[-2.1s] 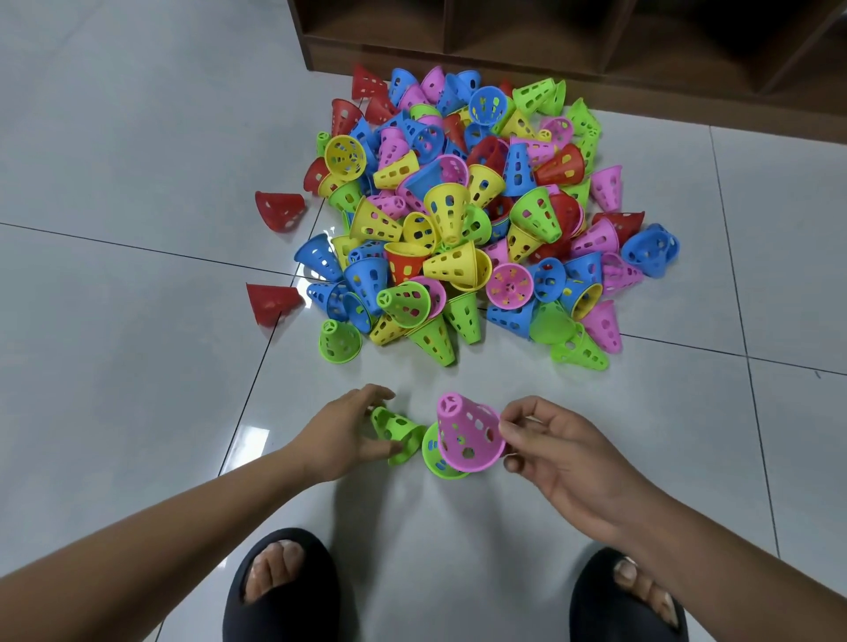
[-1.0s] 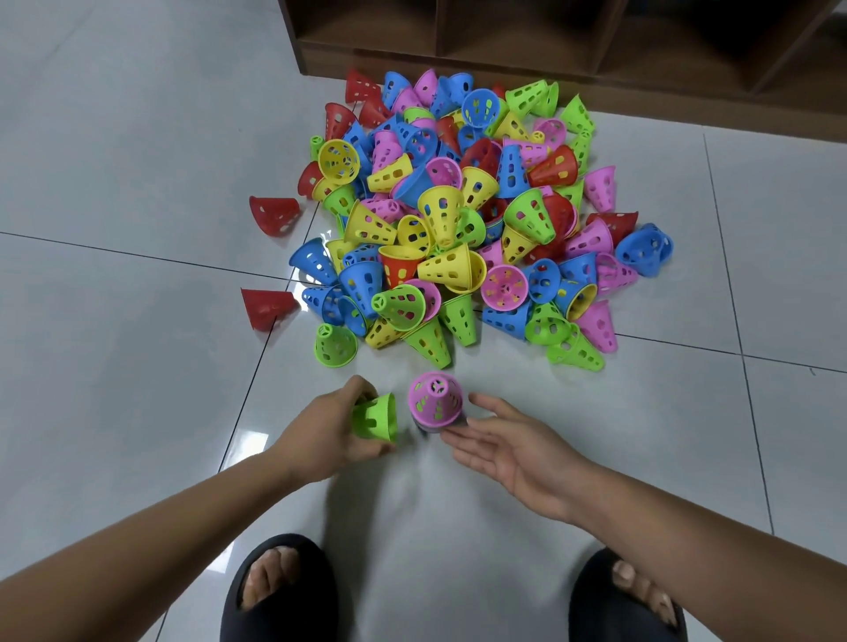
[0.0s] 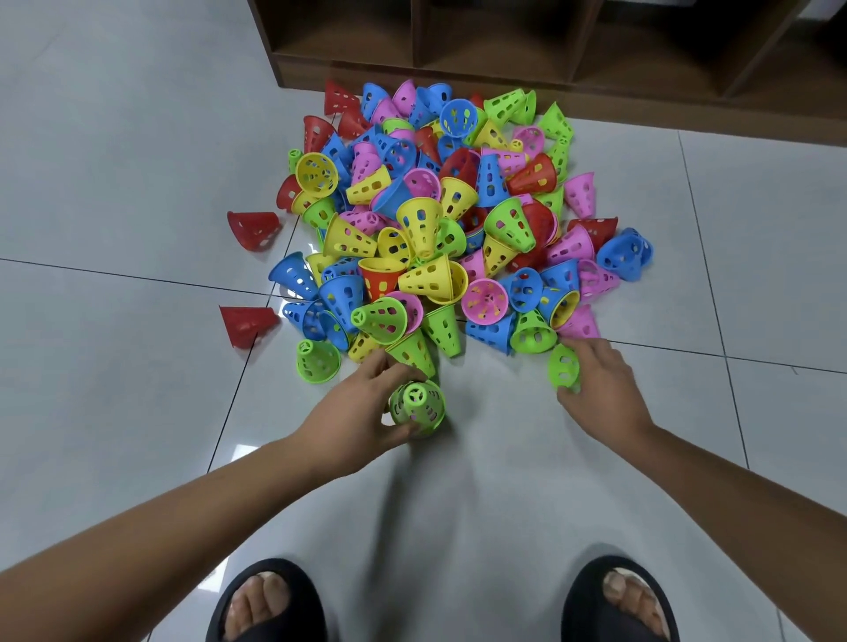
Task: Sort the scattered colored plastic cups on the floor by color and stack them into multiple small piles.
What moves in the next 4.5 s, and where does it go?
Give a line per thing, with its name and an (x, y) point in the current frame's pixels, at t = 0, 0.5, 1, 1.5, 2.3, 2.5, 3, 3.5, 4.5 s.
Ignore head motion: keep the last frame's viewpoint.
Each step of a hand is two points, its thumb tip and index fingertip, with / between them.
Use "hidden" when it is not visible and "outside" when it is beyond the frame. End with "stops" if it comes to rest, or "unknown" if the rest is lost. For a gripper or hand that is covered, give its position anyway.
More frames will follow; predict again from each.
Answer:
green perforated cup: (565, 367) (517, 392) (460, 399) (426, 399) (419, 417) hidden hidden hidden hidden
green perforated cup: (380, 319) (380, 319) (374, 311) (403, 348) (413, 373) (420, 400) (418, 405) (418, 405) hidden
green perforated cup: (318, 360) (318, 360) (318, 360) (318, 360) (318, 360) (318, 360) (316, 358) (328, 389) (404, 402)
pink perforated cup: (581, 324) (581, 324) (581, 324) (581, 324) (581, 324) (581, 324) (582, 328) (564, 379) (462, 390)
left hand: (417, 427)/(424, 377) (369, 345)/(364, 301) (364, 320)/(350, 298) (395, 358)/(380, 333) (416, 375)/(401, 344) (418, 395)/(403, 365) (327, 367)/(322, 337) (327, 402)/(326, 374) (414, 423)/(406, 374)
right hand: (568, 398)/(568, 349) (524, 419)/(525, 387) (477, 423)/(468, 386) (449, 407)/(446, 372) (465, 408)/(455, 388) (495, 393)/(486, 377) (586, 352)/(588, 311) (558, 400)/(560, 365) (455, 416)/(457, 364)

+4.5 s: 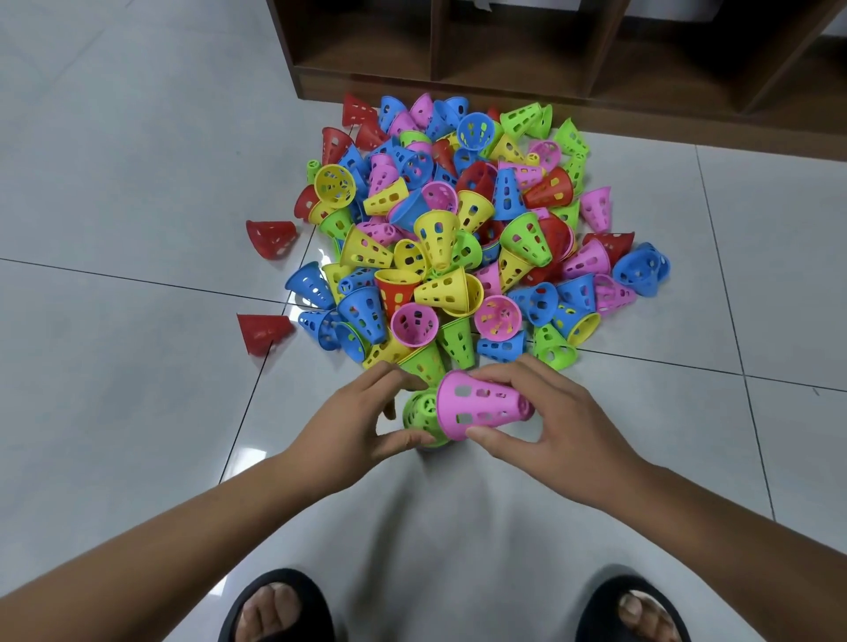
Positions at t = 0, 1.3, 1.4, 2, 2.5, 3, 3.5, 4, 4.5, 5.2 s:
pink perforated cup: (479, 405) (432, 418) (432, 418) (432, 418) hidden hidden hidden hidden hidden hidden
red perforated cup: (263, 332) (259, 375) (265, 381) (368, 357) (429, 412) hidden hidden hidden hidden hidden
green perforated cup: (555, 348) (552, 382) (553, 387) (527, 379) (483, 369) (429, 415) (432, 417) (432, 417) (432, 417) hidden
blue perforated cup: (502, 348) (502, 348) (502, 348) (502, 348) (502, 348) (502, 348) (503, 350) (505, 360) (465, 369) (431, 412)
blue perforated cup: (351, 342) (351, 342) (351, 342) (351, 342) (351, 342) (351, 342) (351, 342) (350, 362) (334, 364) (411, 348)
blue perforated cup: (320, 328) (320, 328) (320, 328) (320, 328) (320, 328) (320, 328) (330, 329) (312, 312) stops
left hand: (431, 438)/(422, 388) (260, 389)/(259, 356) (265, 391)/(268, 362) (394, 366)/(385, 325) (441, 426)/(436, 385) (346, 376)/(349, 347) (337, 344)/(339, 319) (334, 351)/(329, 345) (320, 350)/(318, 341) (382, 344)/(373, 345)
right hand: (473, 432)/(476, 380) (542, 405)/(563, 383) (542, 414)/(565, 379) (509, 396)/(519, 374) (471, 370)/(478, 342) (442, 409)/(445, 367) (516, 375)/(532, 370) (524, 366)/(529, 376) (502, 381)/(494, 392) (466, 414)/(466, 426)

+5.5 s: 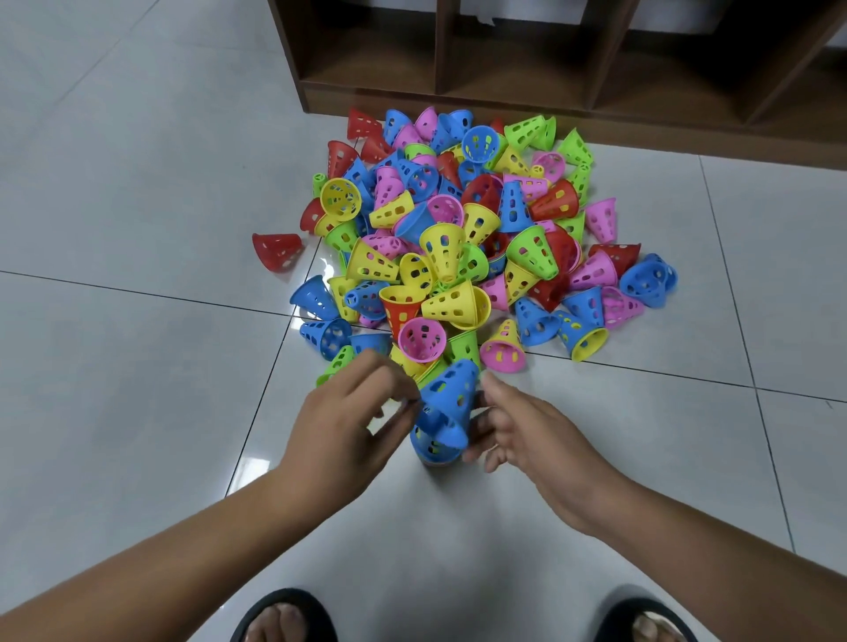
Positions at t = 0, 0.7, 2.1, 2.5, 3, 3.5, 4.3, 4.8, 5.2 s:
blue perforated cup: (447, 401) (441, 418) (440, 434) (440, 434) hidden hidden hidden hidden hidden
green perforated cup: (337, 364) (345, 380) (360, 379) (412, 384) (413, 428) hidden hidden hidden hidden
yellow perforated cup: (504, 347) (504, 347) (503, 405) (518, 376) (455, 415) (437, 423) (429, 431) stops
pink perforated cup: (502, 359) (502, 359) (502, 359) (502, 359) (502, 359) (502, 359) (511, 426) (498, 405) (455, 415)
blue perforated cup: (372, 344) (372, 344) (372, 344) (372, 344) (372, 344) (370, 355) (343, 420) (328, 426) (351, 377)
left hand: (410, 399)/(407, 398) (362, 395)/(355, 369) (371, 401)/(367, 360) (434, 404)/(426, 348) (446, 453)/(438, 392) (371, 382)/(372, 337) (360, 443)/(360, 396) (320, 441)/(337, 407) (374, 390)/(355, 370)
right hand: (481, 380)/(456, 409) (462, 407)/(470, 383) (499, 419)/(502, 388) (511, 386)/(526, 362) (456, 431)/(466, 369) (451, 446)/(452, 393) (519, 440)/(509, 406) (506, 408)/(508, 368) (464, 418)/(470, 357)

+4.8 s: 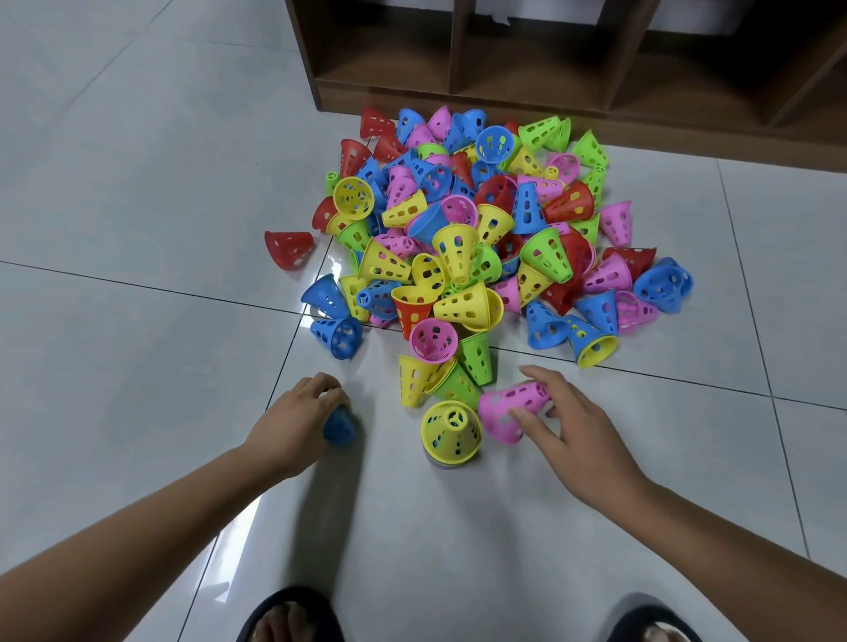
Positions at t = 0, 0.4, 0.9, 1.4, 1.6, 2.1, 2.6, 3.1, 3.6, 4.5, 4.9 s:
pink perforated cup: (512, 409) (472, 420) hidden hidden hidden hidden hidden hidden hidden hidden hidden
blue perforated cup: (339, 426) (364, 378) (450, 429) (450, 433) (450, 433) (450, 433) (450, 433) hidden hidden hidden hidden
blue perforated cup: (337, 336) (337, 336) (337, 336) (348, 338) (343, 336) (339, 373) (339, 385) (372, 367) (454, 404) (453, 431) (453, 431)
yellow perforated cup: (462, 306) (462, 306) (462, 306) (462, 306) (461, 304) (492, 369) (464, 397) (454, 424) (459, 451) hidden hidden
yellow perforated cup: (494, 311) (494, 311) (494, 311) (494, 311) (494, 311) (494, 311) (494, 311) (494, 311) (494, 311) (521, 352) (509, 377)
left hand: (329, 440)/(347, 407) (386, 391)/(367, 370) (463, 436)/(455, 395) (359, 350)/(362, 320) (335, 362)/(340, 318) (334, 406)/(335, 353) (345, 368)/(327, 355) (381, 372)/(350, 331) (467, 441)/(455, 370) (419, 391)/(421, 364) (405, 392)/(410, 357)
right hand: (519, 412)/(522, 372) (479, 422)/(485, 360) (499, 423)/(489, 379) (497, 341)/(486, 312) (489, 337)/(478, 320) (511, 364)/(515, 358) (504, 391)/(492, 372) (487, 415)/(490, 406) (520, 378)/(516, 363) (542, 363)/(541, 355) (546, 379)/(536, 361)

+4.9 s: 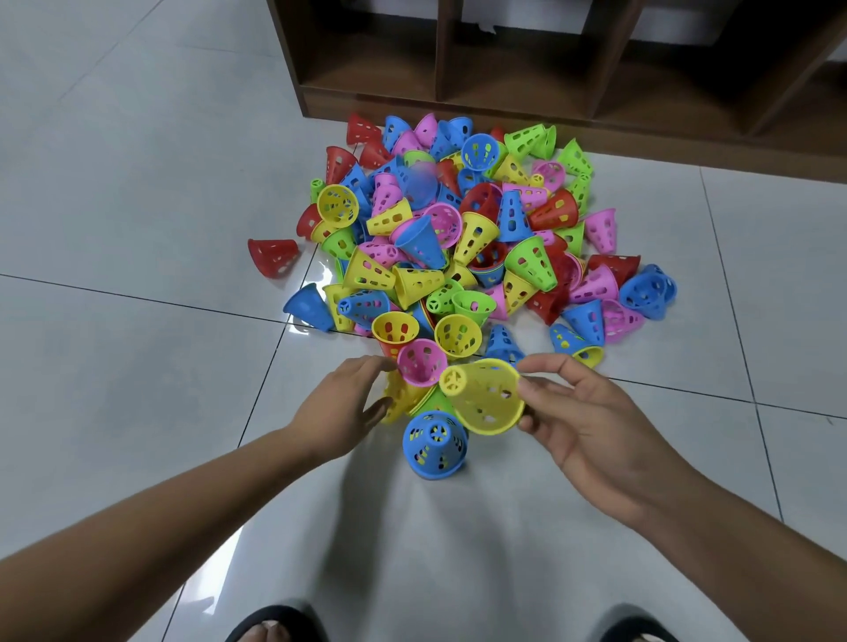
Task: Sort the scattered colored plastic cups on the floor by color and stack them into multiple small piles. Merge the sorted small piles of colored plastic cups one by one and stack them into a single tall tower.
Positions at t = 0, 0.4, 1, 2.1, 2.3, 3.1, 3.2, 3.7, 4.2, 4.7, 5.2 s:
yellow perforated cup: (483, 394) (438, 442) (435, 442) hidden hidden hidden hidden hidden hidden hidden hidden
yellow perforated cup: (397, 396) (389, 419) (393, 365) (436, 443) (437, 444) (544, 469) (568, 473) (686, 469) (834, 443) outside outside
green perforated cup: (447, 381) (447, 381) (447, 381) (483, 403) (493, 411) (549, 429) (549, 429) (549, 429) (549, 429) (549, 429) (549, 440)
left hand: (389, 403)/(394, 368) (383, 410)/(377, 410) (358, 361)/(374, 362) (406, 427)/(408, 425) (404, 420)/(416, 422) (520, 433)/(522, 450) (543, 436)/(540, 454) (655, 441)/(628, 448) (805, 415)/(761, 439) (810, 423)/(757, 437) (564, 407)/(560, 416)
right hand: (526, 392)/(516, 373) (475, 437)/(476, 420) (497, 418)/(490, 407) (507, 409)/(499, 408) (523, 425)/(513, 422) (562, 494)/(533, 505) (583, 495)/(547, 495) (711, 494)/(675, 477) outside/(798, 454) (792, 488)/(775, 485) (604, 462)/(597, 447)

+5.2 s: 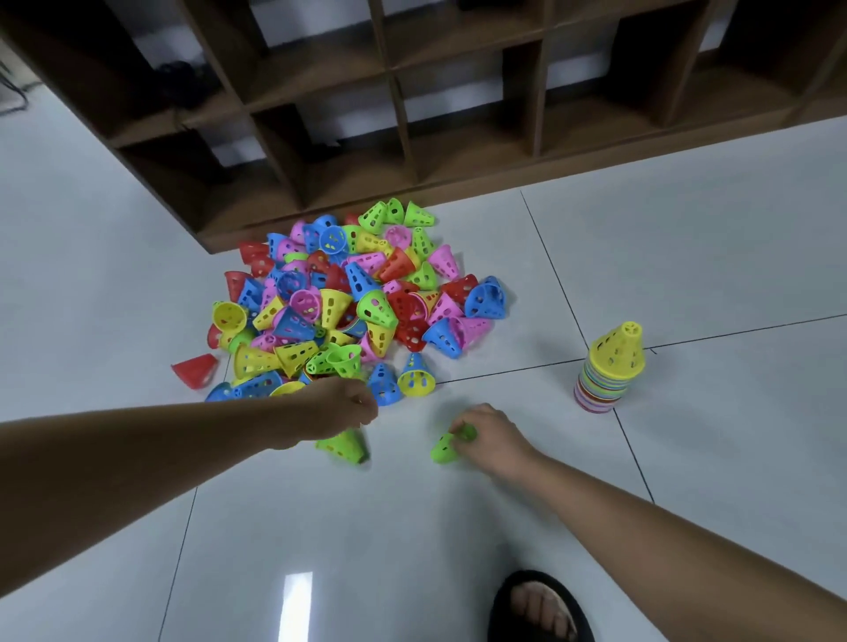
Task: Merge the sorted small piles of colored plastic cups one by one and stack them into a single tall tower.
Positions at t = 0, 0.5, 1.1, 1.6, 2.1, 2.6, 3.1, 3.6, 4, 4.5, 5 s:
green perforated cup: (451, 445) (434, 411) (449, 408) (435, 406) (417, 393) (376, 412) (362, 418) (353, 417) (353, 417) (353, 417) hidden
green perforated cup: (344, 446) (344, 446) (344, 446) (350, 451) (367, 421) (360, 429) (355, 438) (355, 438) hidden hidden hidden
pink perforated cup: (308, 412) (308, 412) (308, 412) (308, 412) (308, 412) (308, 412) (310, 423) (316, 420) (314, 446) (316, 435) (350, 417)
blue cup with yellow cup nested inside: (416, 376) (416, 376) (416, 376) (416, 376) (416, 376) (416, 376) (416, 376) (417, 371) (437, 392) (411, 387) (392, 382)
left hand: (372, 412)/(372, 419) (306, 440)/(321, 415) (308, 453)/(343, 414) (320, 458)/(341, 441) (362, 435)/(366, 406) (366, 441)/(366, 405) (313, 439)/(312, 409) (305, 457)/(309, 418) (310, 466)/(308, 422) (313, 444)/(308, 425) (344, 431)/(342, 403)
right hand: (450, 444)/(449, 435) (437, 413)/(422, 396) (437, 431)/(432, 384) (424, 422)/(423, 385) (398, 416)/(406, 382) (364, 430)/(373, 392) (373, 432)/(374, 399) (406, 386)/(409, 372) (418, 410)/(434, 368) (382, 400)/(394, 375) (359, 393)/(383, 369)

